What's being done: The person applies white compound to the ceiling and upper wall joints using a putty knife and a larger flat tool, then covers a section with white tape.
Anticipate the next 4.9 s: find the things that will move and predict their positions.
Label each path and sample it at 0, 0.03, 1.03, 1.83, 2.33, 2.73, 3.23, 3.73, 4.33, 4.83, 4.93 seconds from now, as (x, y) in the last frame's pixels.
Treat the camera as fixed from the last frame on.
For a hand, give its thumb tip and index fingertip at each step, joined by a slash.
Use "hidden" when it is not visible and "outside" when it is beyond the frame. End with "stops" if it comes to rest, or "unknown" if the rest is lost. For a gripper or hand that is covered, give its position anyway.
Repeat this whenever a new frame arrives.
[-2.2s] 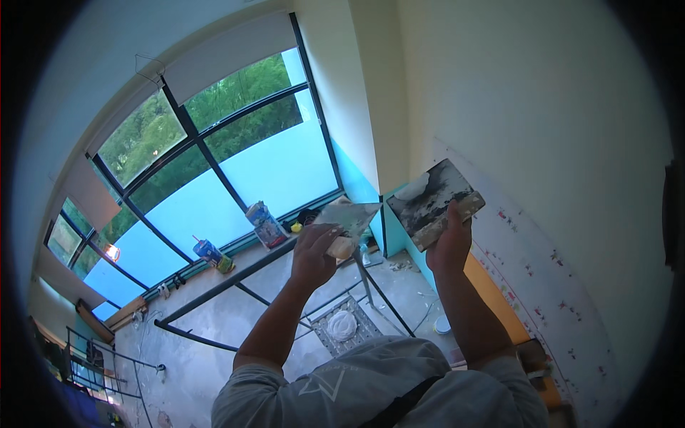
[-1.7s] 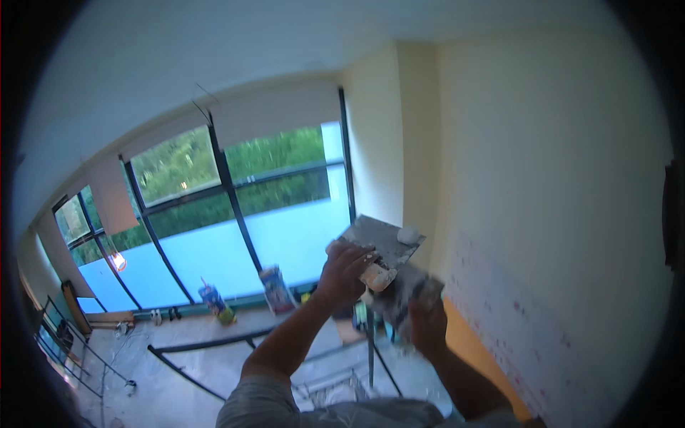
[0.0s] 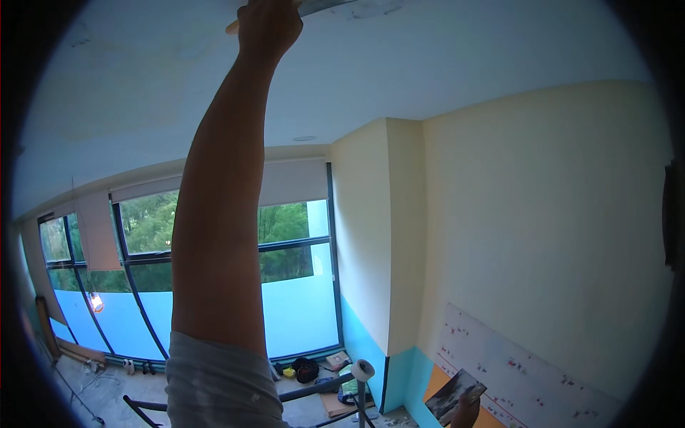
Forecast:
light gray metal scraper with wooden grip: (312, 6) (313, 5) outside (379, 6) outside (252, 6) (403, 326) (357, 386) (363, 355) (318, 137) (308, 56)
dark compound-smeared scraper with wooden grip: (455, 396) (455, 396) (464, 407) (469, 406) (477, 411) (477, 410) (440, 382) (422, 379) (427, 348) (410, 374) (414, 377)
left hand: (289, 6)/outside (286, 3)/outside outside (364, 14)/outside outside (241, 13)/(221, 21) (405, 303)/(401, 307) (366, 371)/(355, 366) (360, 375)/(365, 368) (314, 149)/(290, 141) (301, 66)/(272, 60)
right hand: (462, 397)/(471, 391) (461, 398)/(470, 392) (471, 411)/(480, 406) (479, 409)/(483, 403) (486, 415)/(493, 407) (485, 414)/(493, 406) (460, 380)/(449, 372) (441, 372)/(425, 366) (435, 353)/(445, 344) (413, 377)/(420, 364) (418, 379)/(426, 367)

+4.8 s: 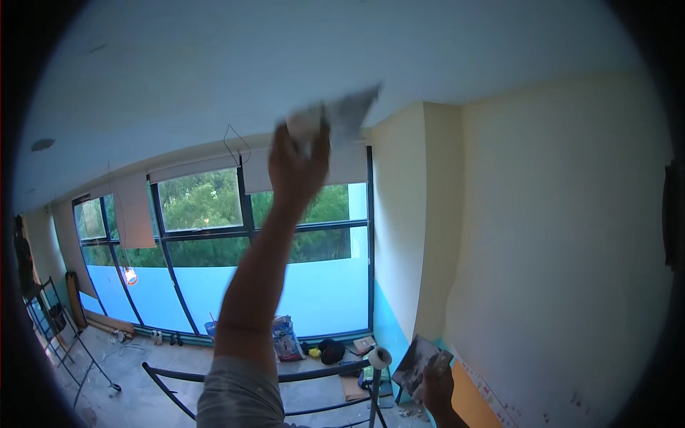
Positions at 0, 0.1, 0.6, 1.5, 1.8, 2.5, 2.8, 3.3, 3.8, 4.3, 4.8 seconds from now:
light gray metal scraper with wooden grip: (335, 120) (320, 41) outside outside (255, 13) (334, 395) (304, 413) (314, 377) (339, 368) (371, 291) (341, 38)
dark compound-smeared scraper with wooden grip: (421, 367) (425, 371) (438, 377) (443, 394) (446, 394) (367, 402) (352, 400) (370, 379) (409, 348) (389, 371) (459, 397)
left hand: (331, 131)/(308, 124) (312, 51)/(285, 47) outside outside (250, 8)/(217, 22) (338, 375)/(331, 378) (307, 395)/(298, 393) (313, 392)/(307, 380) (333, 388)/(338, 378) (363, 299)/(358, 291) (347, 47)/(327, 44)
right hand: (422, 371)/(432, 358) (428, 373)/(438, 362) (446, 380)/(448, 374) (450, 396)/(456, 389) (454, 396)/(459, 389) (374, 386)/(361, 384) (366, 386)/(354, 384) (384, 373)/(378, 368) (420, 351)/(429, 343) (393, 378)/(406, 365) (465, 400)/(473, 395)

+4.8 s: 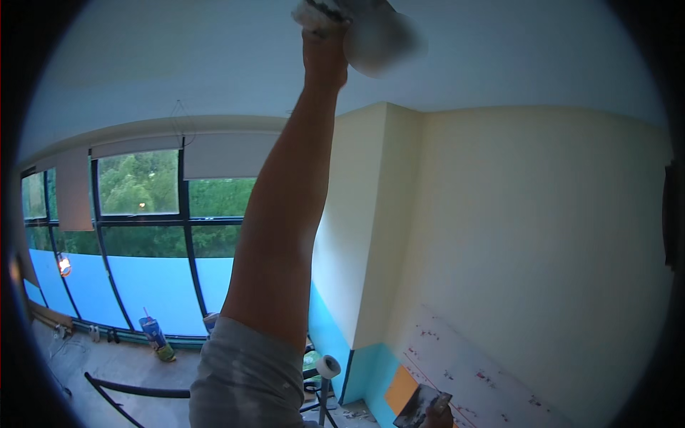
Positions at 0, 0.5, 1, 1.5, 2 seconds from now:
light gray metal scraper with wooden grip: (348, 16) (346, 12) outside outside outside
dark compound-smeared scraper with wooden grip: (422, 408) outside (445, 421) (445, 422) outside
left hand: (353, 26)/(329, 19) (330, 0)/(307, 4) outside outside outside
right hand: (429, 410)/(435, 404) outside (456, 427)/(455, 423) outside/(445, 427) outside

